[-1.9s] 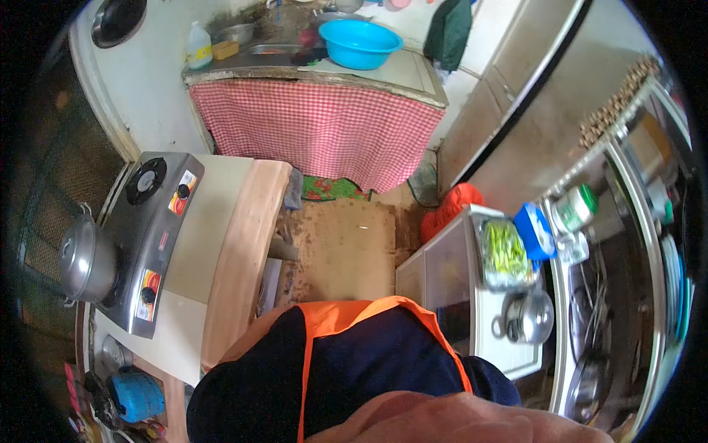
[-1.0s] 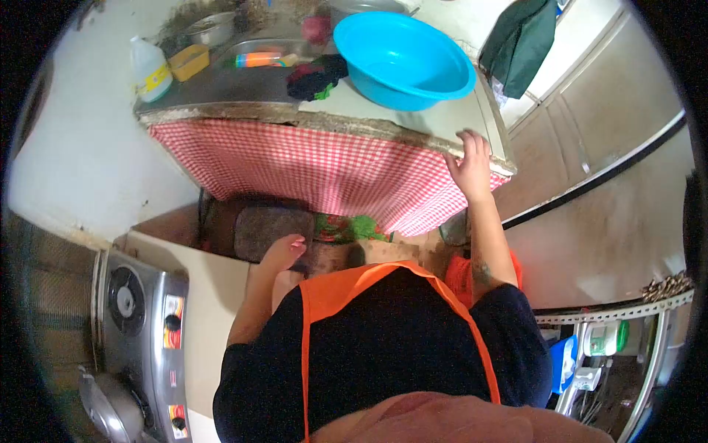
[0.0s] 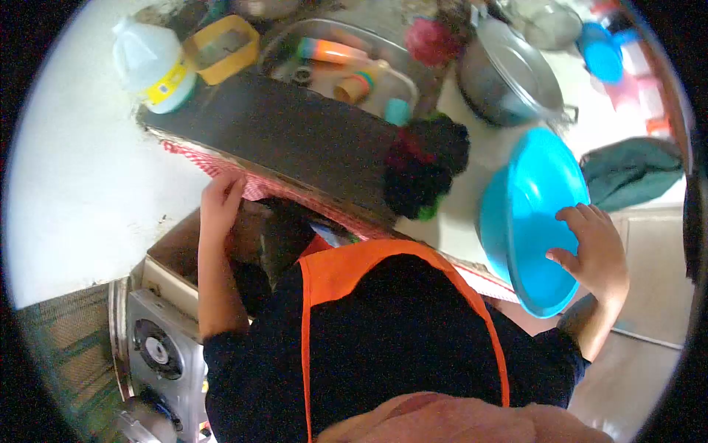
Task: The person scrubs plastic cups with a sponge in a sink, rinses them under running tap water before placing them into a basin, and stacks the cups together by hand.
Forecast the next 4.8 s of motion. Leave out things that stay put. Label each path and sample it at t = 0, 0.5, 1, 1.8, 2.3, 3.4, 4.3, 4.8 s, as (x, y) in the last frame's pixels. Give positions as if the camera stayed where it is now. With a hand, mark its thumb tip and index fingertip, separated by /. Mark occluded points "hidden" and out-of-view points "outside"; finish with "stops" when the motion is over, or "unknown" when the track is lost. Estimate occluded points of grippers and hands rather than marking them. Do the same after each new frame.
large blue plastic basin: (538, 221) (547, 199) (549, 205) stops
soapy sponge: hidden (221, 50) (221, 26) hidden hidden (337, 71) (344, 66) (352, 65)
brown plastic cup: (350, 90) (350, 90) (350, 90) (350, 90) (353, 47) hidden (305, 59) (305, 59)
teal plastic cup: (397, 111) (397, 111) (397, 111) (397, 111) (397, 111) (397, 111) (339, 88) (324, 80)
left hand: (244, 182)/(244, 178) (239, 65)/(233, 61) (224, 33)/(221, 24) (347, 93)/(349, 88) (348, 49)/(338, 43) (344, 61)/(339, 69) (352, 57)/(351, 70) (321, 56)/(315, 60)
right hand: (556, 256)/(564, 219) (484, 182)/(486, 147) (367, 78)/(373, 75) (388, 71)/(390, 82) (359, 39)/(368, 40) (330, 81)/(329, 76) (340, 69)/(347, 69) (353, 71)/(352, 63)

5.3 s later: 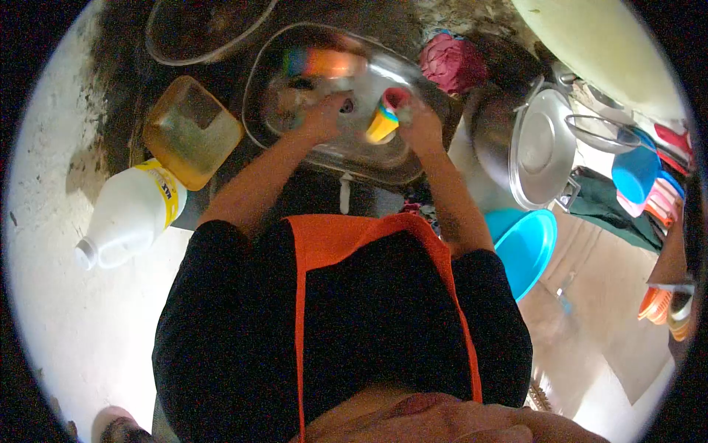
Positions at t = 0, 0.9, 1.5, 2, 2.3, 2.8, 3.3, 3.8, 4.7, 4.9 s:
soapy sponge: (405, 115) (395, 151) (396, 156) (407, 132) (351, 177) (403, 118) (405, 118) (385, 110) (200, 126) (193, 134)
white plastic cup: (378, 131) (353, 108) (353, 108) (353, 108) (353, 108) (353, 108) (352, 100) (352, 114) (337, 128) (338, 89)
yellow-orange plastic cup: (384, 122) (351, 155) (352, 159) (368, 152) (343, 164) (364, 139) (386, 155) stops
green plastic cup: hidden (364, 137) (369, 138) (396, 111) stops
pink plastic cup: (395, 100) (368, 93) stops
left hand: (351, 132)/(349, 96) (355, 164)/(358, 140) (356, 151)/(355, 155) (365, 137)/(366, 138) (353, 138)/(352, 150) (366, 135)/(365, 123) (355, 116)/(350, 86) (341, 128)/(341, 95) (211, 130)/(194, 115) (201, 136)/(185, 131)
right hand: (398, 115)/(402, 106) (386, 134)/(390, 119) (381, 153)/(380, 143) (399, 123)/(413, 125) (340, 186)/(347, 172) (376, 112)/(388, 105) (385, 118)/(387, 113) (362, 101)/(368, 105) (290, 164)/(276, 139) (355, 123)/(360, 113)

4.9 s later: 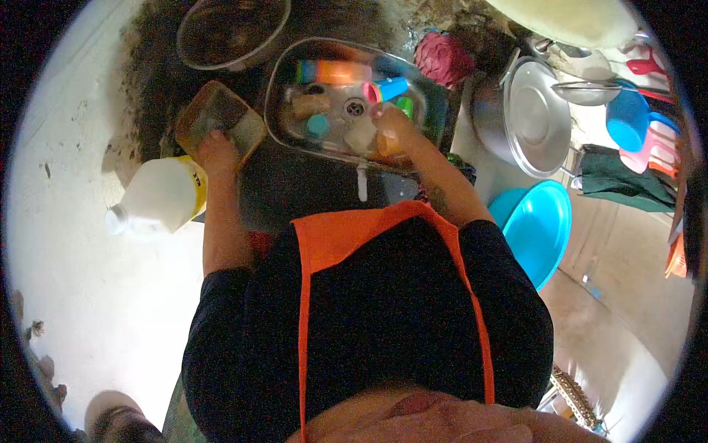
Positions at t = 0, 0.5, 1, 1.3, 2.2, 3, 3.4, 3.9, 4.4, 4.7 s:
soapy sponge: (220, 133) (261, 105) (373, 116) (426, 116) (394, 115) (369, 93) (368, 97) (398, 88) (431, 103) (435, 105)
green plastic cup: (404, 107) (408, 103) (402, 113) (397, 105) (368, 133) (359, 119) (353, 125) (356, 115) (343, 120) (343, 120)
blue plastic cup: (392, 89) (392, 89) (392, 89) (392, 89) (392, 89) (392, 89) (392, 89) (390, 104) (372, 125) (361, 113)
lime green plastic cup: hidden hidden hidden hidden hidden hidden hidden hidden (399, 103) (401, 117)
pink plastic cup: (372, 92) (372, 92) (372, 92) (372, 92) (372, 92) hidden hidden (389, 83) (412, 94) (411, 95)
left hand: (228, 135)/(213, 130) (270, 112)/(259, 103) (360, 101)/(375, 110) (347, 124)/(351, 129) (361, 114)/(370, 118) (363, 102)/(369, 100) (356, 117)/(351, 114) (367, 129)/(350, 103) (370, 144)/(367, 131) (369, 138)/(358, 120)
right hand: (365, 117)/(369, 110) (409, 115)/(410, 106) (374, 119)/(376, 108) (410, 109)/(427, 104) (383, 118)/(389, 112) (360, 100)/(357, 88) (357, 104)/(359, 96) (395, 93)/(397, 87) (418, 107)/(418, 101) (426, 113)/(429, 104)

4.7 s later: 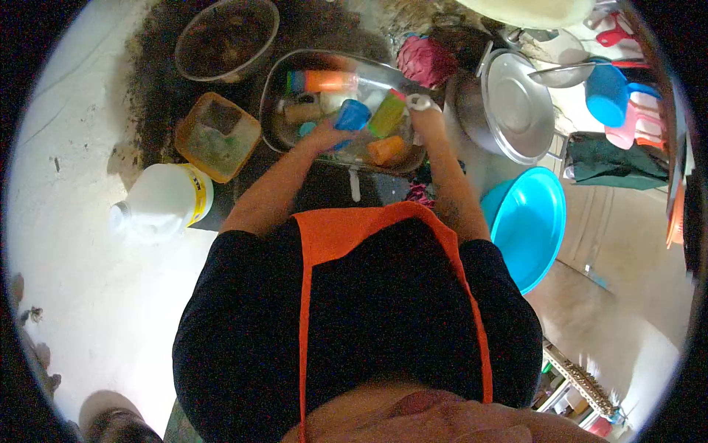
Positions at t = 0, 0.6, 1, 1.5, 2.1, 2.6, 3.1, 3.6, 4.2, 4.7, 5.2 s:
soapy sponge: (418, 103) (413, 126) (398, 110) (220, 146) (316, 124) (360, 117) (384, 115) (343, 122) (332, 97) (395, 133) (363, 85)
blue plastic cup: (351, 119) (379, 92) (379, 92) (379, 92) (379, 92) (379, 92) (373, 90) (339, 110) (339, 110) (339, 110) (329, 116)
lime green plastic cup: (386, 116) (365, 159) (321, 150) (277, 184) (330, 102) (338, 123) (324, 134) (347, 144) stops
pink plastic cup: (397, 97) (386, 121) (392, 121) (400, 121) (400, 121) (400, 121) (400, 121) (400, 121) (400, 121) (397, 118) (349, 98)
left hand: (358, 138)/(347, 124) (378, 161)/(377, 156) (323, 135)/(333, 138) (272, 146)/(294, 141) (326, 106)/(343, 103) (339, 100)/(340, 103) (314, 116)/(314, 112) (337, 92)/(333, 96) (326, 92)/(339, 94) (343, 120)/(330, 99) (347, 86)/(352, 81)
right hand: (410, 111)/(413, 102) (404, 125)/(400, 126) (379, 121)/(380, 116) (224, 156)/(214, 151) (316, 122)/(319, 111) (338, 126)/(338, 124) (373, 100)/(378, 100) (338, 119)/(342, 126) (331, 100)/(331, 89) (391, 115)/(395, 112) (351, 94)/(350, 85)

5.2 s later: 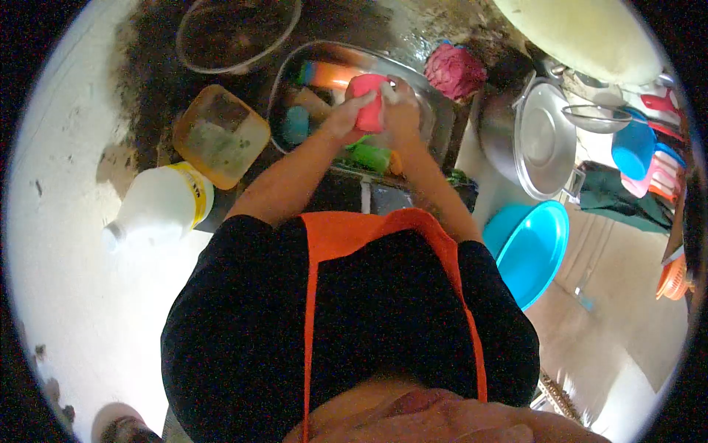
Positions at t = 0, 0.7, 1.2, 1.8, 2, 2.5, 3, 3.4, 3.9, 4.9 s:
soapy sponge: (389, 95) (360, 161) (420, 147) (400, 130) (423, 156) (220, 135) (227, 136) (325, 125) (359, 118) (445, 97)
blue plastic cup: (346, 123) (328, 140) stops
pink plastic cup: (368, 102) (355, 124) (410, 104) (414, 110) (416, 113) (419, 118) stops
green plastic cup: (304, 72) (304, 72) (307, 68) (372, 79) (363, 75) (333, 172) (310, 122) (325, 116) (344, 109) (320, 77)
blue plastic cup: (311, 73) (311, 73) (314, 72) (388, 96) (417, 117) (414, 129) (410, 140) stops
bright orange plastic cup: (332, 76) (332, 76) (338, 78) (423, 91) stops
left hand: (371, 95)/(376, 86) (354, 105)/(355, 106) (314, 75)/(310, 77) (359, 77)/(360, 78) (342, 68)/(340, 65) (329, 123)/(346, 127) (291, 112)/(314, 110) (348, 101)/(364, 102) (339, 106)/(339, 97) (407, 123)/(411, 84)
right hand: (375, 105)/(375, 93) (347, 139)/(354, 128) (406, 119)/(415, 106) (387, 110)/(402, 89) (410, 125)/(434, 102) (239, 143)/(231, 132) (240, 148)/(228, 138) (333, 109)/(336, 87) (345, 130)/(350, 114) (441, 102)/(441, 94)

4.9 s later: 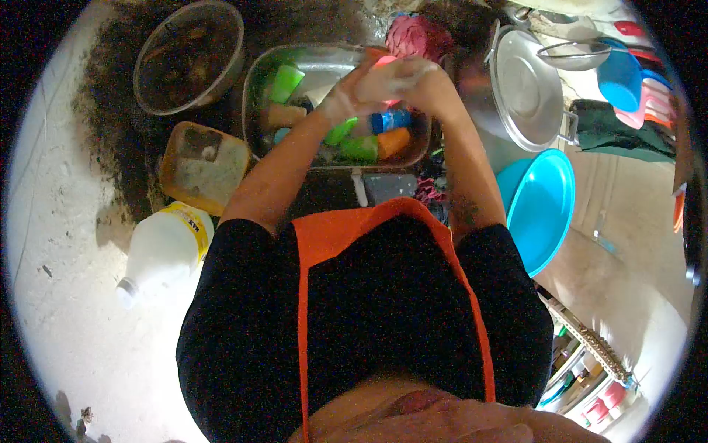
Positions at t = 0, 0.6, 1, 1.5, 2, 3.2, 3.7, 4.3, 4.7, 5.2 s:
soapy sponge: (409, 71) (339, 73) (299, 110) (427, 76) (415, 106) hidden (403, 95) (386, 111) (340, 170) (381, 58)
bright orange plastic cup: (389, 71) (389, 71) (389, 71) (389, 72) (383, 100) (312, 137) (288, 81) (269, 78) stops
pink plastic cup: hidden hidden hidden hidden (395, 82) (385, 91) (382, 83) (355, 99) (330, 139) (343, 98)
translucent plastic cup: (379, 84) (321, 109) (325, 73) (294, 93) (293, 101) stops
clear plastic cup: hidden hidden hidden (370, 78) (355, 106) (360, 110) stops
left hand: (378, 106)/(372, 67) (319, 96)/(332, 86) (310, 83)/(318, 78) (337, 99)/(317, 68) (373, 117)/(373, 87) (322, 111)/(318, 120) (299, 87)/(287, 79) (351, 113)/(342, 85) (338, 106)/(348, 114) (334, 89)/(338, 75)
right hand: (407, 76)/(405, 68) (332, 88)/(331, 69) (299, 107)/(296, 90) (401, 81)/(404, 75) (404, 103)/(404, 101) (305, 162)/(295, 138) (397, 74)/(389, 80) (381, 106)/(378, 102) (339, 166)/(343, 155) (353, 67)/(356, 62)

